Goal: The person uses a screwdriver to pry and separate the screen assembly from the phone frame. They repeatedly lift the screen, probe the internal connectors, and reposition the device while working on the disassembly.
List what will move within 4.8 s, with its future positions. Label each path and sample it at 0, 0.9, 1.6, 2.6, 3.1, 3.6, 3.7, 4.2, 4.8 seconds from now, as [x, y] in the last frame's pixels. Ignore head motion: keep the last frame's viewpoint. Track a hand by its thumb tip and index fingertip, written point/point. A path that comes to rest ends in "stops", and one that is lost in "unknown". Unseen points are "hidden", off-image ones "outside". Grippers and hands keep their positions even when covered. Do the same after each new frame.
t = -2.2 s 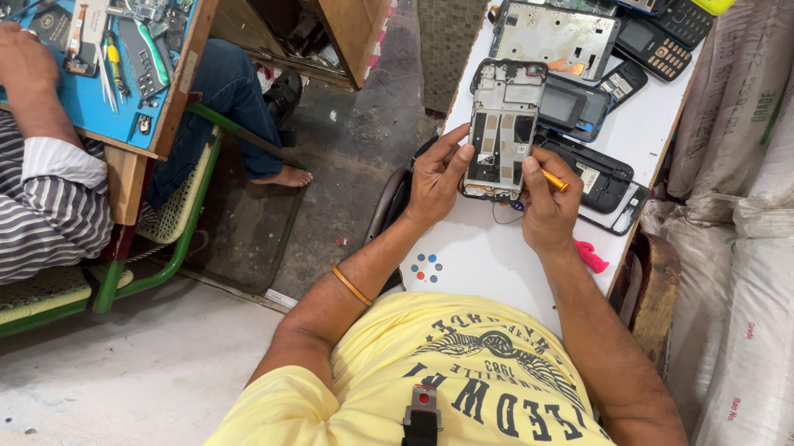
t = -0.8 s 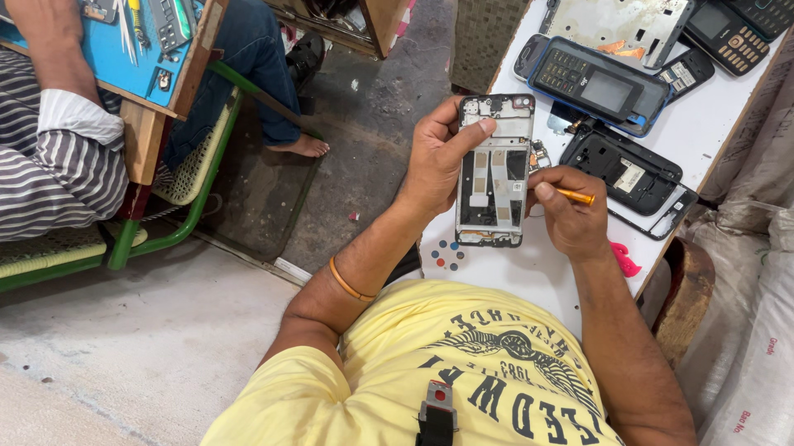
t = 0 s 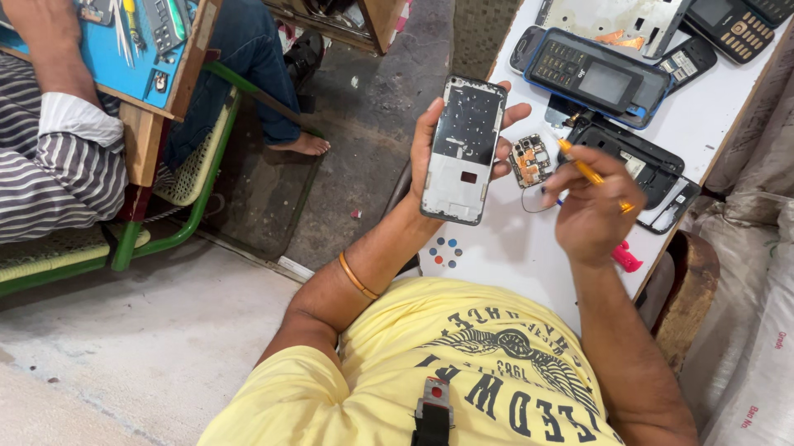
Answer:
black and silver smartphone frame: [464, 150] [475, 173] [483, 181] [489, 190] [487, 187] [472, 176] [475, 177] stops
orange precision screwdriver: [588, 172] [585, 166] [572, 172] [569, 176] stops
left hand: [438, 99]/[504, 84] [462, 117]/[528, 99] [473, 127]/[542, 115] [489, 137]/[552, 128] [488, 143]/[535, 120] [462, 128]/[524, 105] [465, 129]/[526, 109] [470, 135]/[527, 114] [469, 137]/[525, 115]
right hand: [611, 188]/[574, 154] [573, 167]/[580, 147] [567, 172]/[567, 158] stops

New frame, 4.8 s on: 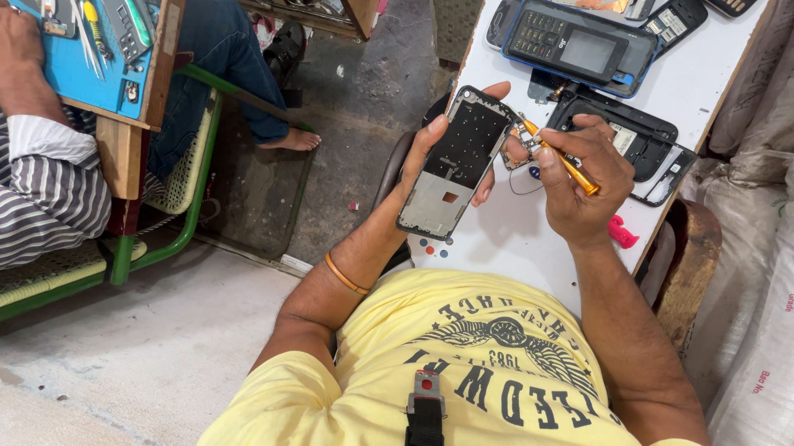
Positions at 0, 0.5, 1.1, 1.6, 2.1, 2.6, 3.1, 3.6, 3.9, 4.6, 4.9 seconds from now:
black and silver smartphone frame: [457, 162] [449, 159] [452, 162] [454, 169] [449, 158] [432, 110] [461, 119] [482, 163] [483, 175] [486, 175] [489, 178]
orange precision screwdriver: [556, 152] [555, 155] [552, 155] [563, 160] [523, 182] [498, 198] [481, 207] [513, 189] [552, 152] [556, 158] [555, 160]
left hand: [442, 116]/[503, 86] [430, 110]/[496, 80] [438, 117]/[501, 86] [444, 131]/[494, 96] [436, 125]/[478, 73] [392, 71]/[437, 24] [424, 75]/[470, 35] [470, 121]/[517, 101] [471, 129]/[520, 106] [470, 124]/[518, 104] [477, 129]/[526, 110]
right hand: [546, 148]/[547, 137] [545, 151]/[546, 140] [544, 152]/[544, 141] [547, 148]/[545, 144] [508, 182]/[503, 175] [486, 202]/[478, 192] [474, 215]/[461, 200] [505, 190]/[496, 175] [541, 152]/[537, 137] [546, 153]/[548, 139] [549, 156]/[548, 144]

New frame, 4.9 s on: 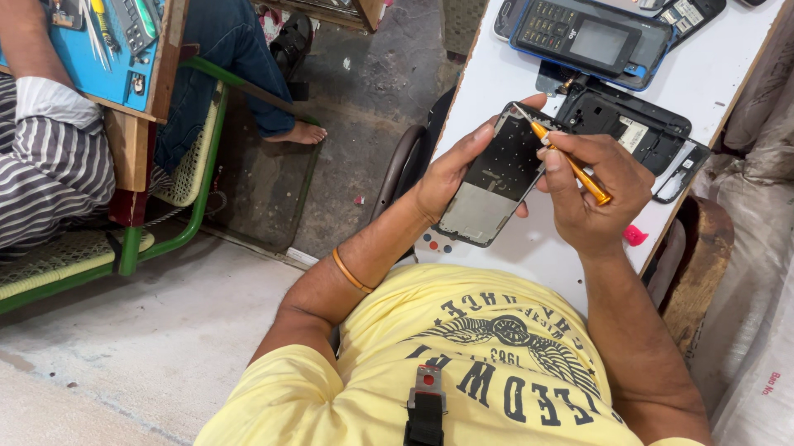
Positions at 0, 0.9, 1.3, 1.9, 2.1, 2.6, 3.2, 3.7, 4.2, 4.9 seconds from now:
black and silver smartphone frame: [495, 173] [498, 162] [493, 158] [493, 161] [490, 159] [478, 139] [460, 114] [456, 104] [492, 122] [513, 171]
orange precision screwdriver: [563, 155] [587, 147] [589, 147] [592, 149] [594, 148] [562, 166] [537, 185] [538, 175] [512, 197] [574, 157]
left hand: [483, 124]/[533, 105] [481, 119]/[527, 85] [468, 110]/[518, 81] [469, 115]/[519, 86] [464, 116]/[513, 82] [449, 102]/[491, 62] [419, 70]/[459, 29] [410, 64]/[448, 17] [454, 72]/[487, 35] [489, 117]/[536, 99]
right hand: [556, 151]/[556, 139] [583, 140]/[583, 135] [583, 140]/[583, 132] [585, 142]/[586, 133] [587, 140]/[587, 131] [546, 156]/[545, 149] [520, 182]/[518, 174] [518, 172]/[520, 165] [500, 194]/[496, 188] [564, 155]/[566, 138]

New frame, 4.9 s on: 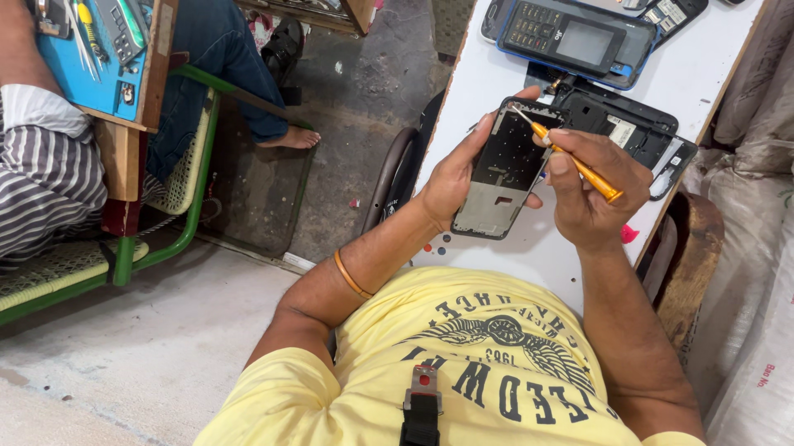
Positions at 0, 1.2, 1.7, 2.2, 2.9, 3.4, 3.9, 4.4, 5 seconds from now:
black and silver smartphone frame: [506, 168] [487, 124] [503, 148] stops
orange precision screwdriver: [567, 154] [581, 144] [570, 150] [570, 147] [583, 149] stops
left hand: [480, 114]/[528, 96] [437, 73]/[492, 41] [472, 95]/[522, 66] [482, 103]/[532, 79] [472, 105]/[521, 77] stops
right hand: [557, 151]/[558, 135] [573, 149]/[579, 126] [554, 147]/[563, 130] [551, 145]/[562, 126] [567, 142]/[574, 124] [570, 141]/[576, 124] stops

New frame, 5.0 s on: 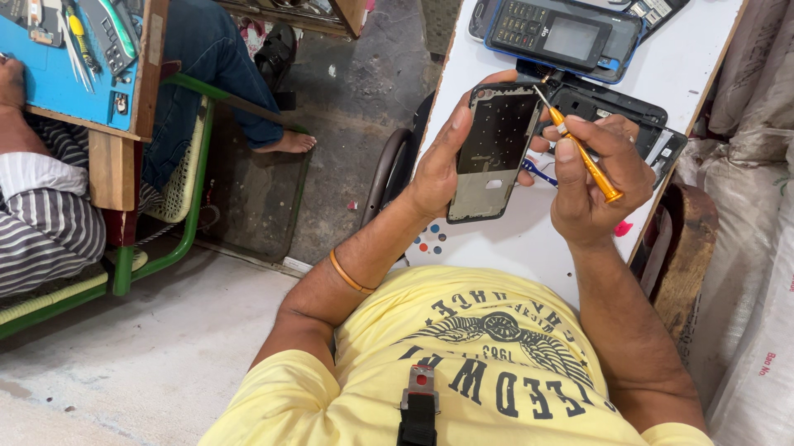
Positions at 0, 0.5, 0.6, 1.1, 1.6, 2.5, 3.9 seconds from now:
black and silver smartphone frame: [494, 152] [493, 152] [492, 151] [450, 101] [460, 100] [500, 173] [506, 171]
orange precision screwdriver: [577, 145] [593, 147] [592, 154] [541, 177] [512, 196] [564, 160] [558, 167]
left hand: [459, 108]/[510, 77] [461, 113]/[508, 81] [460, 111]/[506, 78] [398, 67]/[447, 23] [406, 58]/[463, 28] [475, 116]/[528, 101] [474, 120]/[529, 100]
right hand: [566, 139]/[570, 122] [579, 134]/[581, 124] [575, 138]/[574, 132] [519, 168]/[517, 169] [489, 194]/[485, 188] [538, 159]/[540, 144] [543, 164]/[547, 146]

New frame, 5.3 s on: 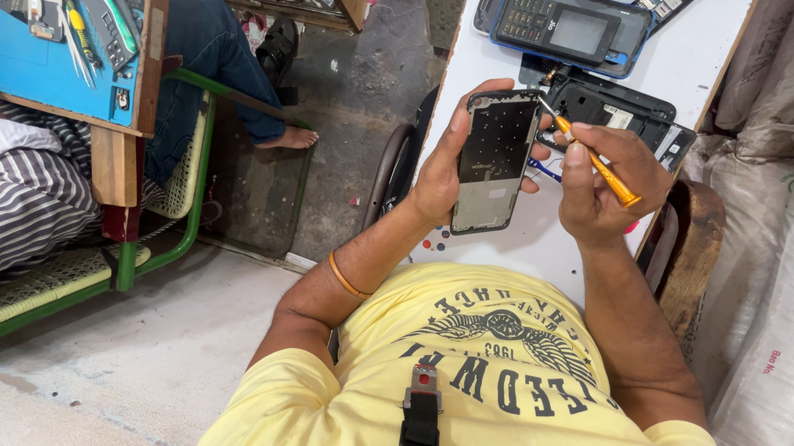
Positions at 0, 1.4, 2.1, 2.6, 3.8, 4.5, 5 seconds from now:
black and silver smartphone frame: [495, 162] [485, 141] [469, 94] [494, 157] [497, 164] [505, 173] [505, 173]
orange precision screwdriver: [588, 152] [575, 164] [512, 195] [523, 186] [572, 150] [560, 157] [556, 161]
left hand: [457, 113]/[505, 88] [443, 101]/[490, 62] [416, 34]/[495, 25] [466, 95]/[523, 79] [465, 100]/[525, 84] [477, 113]/[536, 99] [477, 115]/[535, 99]
right hand: [580, 144]/[580, 129] [558, 147]/[556, 141] [494, 193]/[488, 186] [502, 187]/[496, 177] [564, 143]/[564, 125] [550, 150]/[549, 135] [547, 151]/[546, 140]

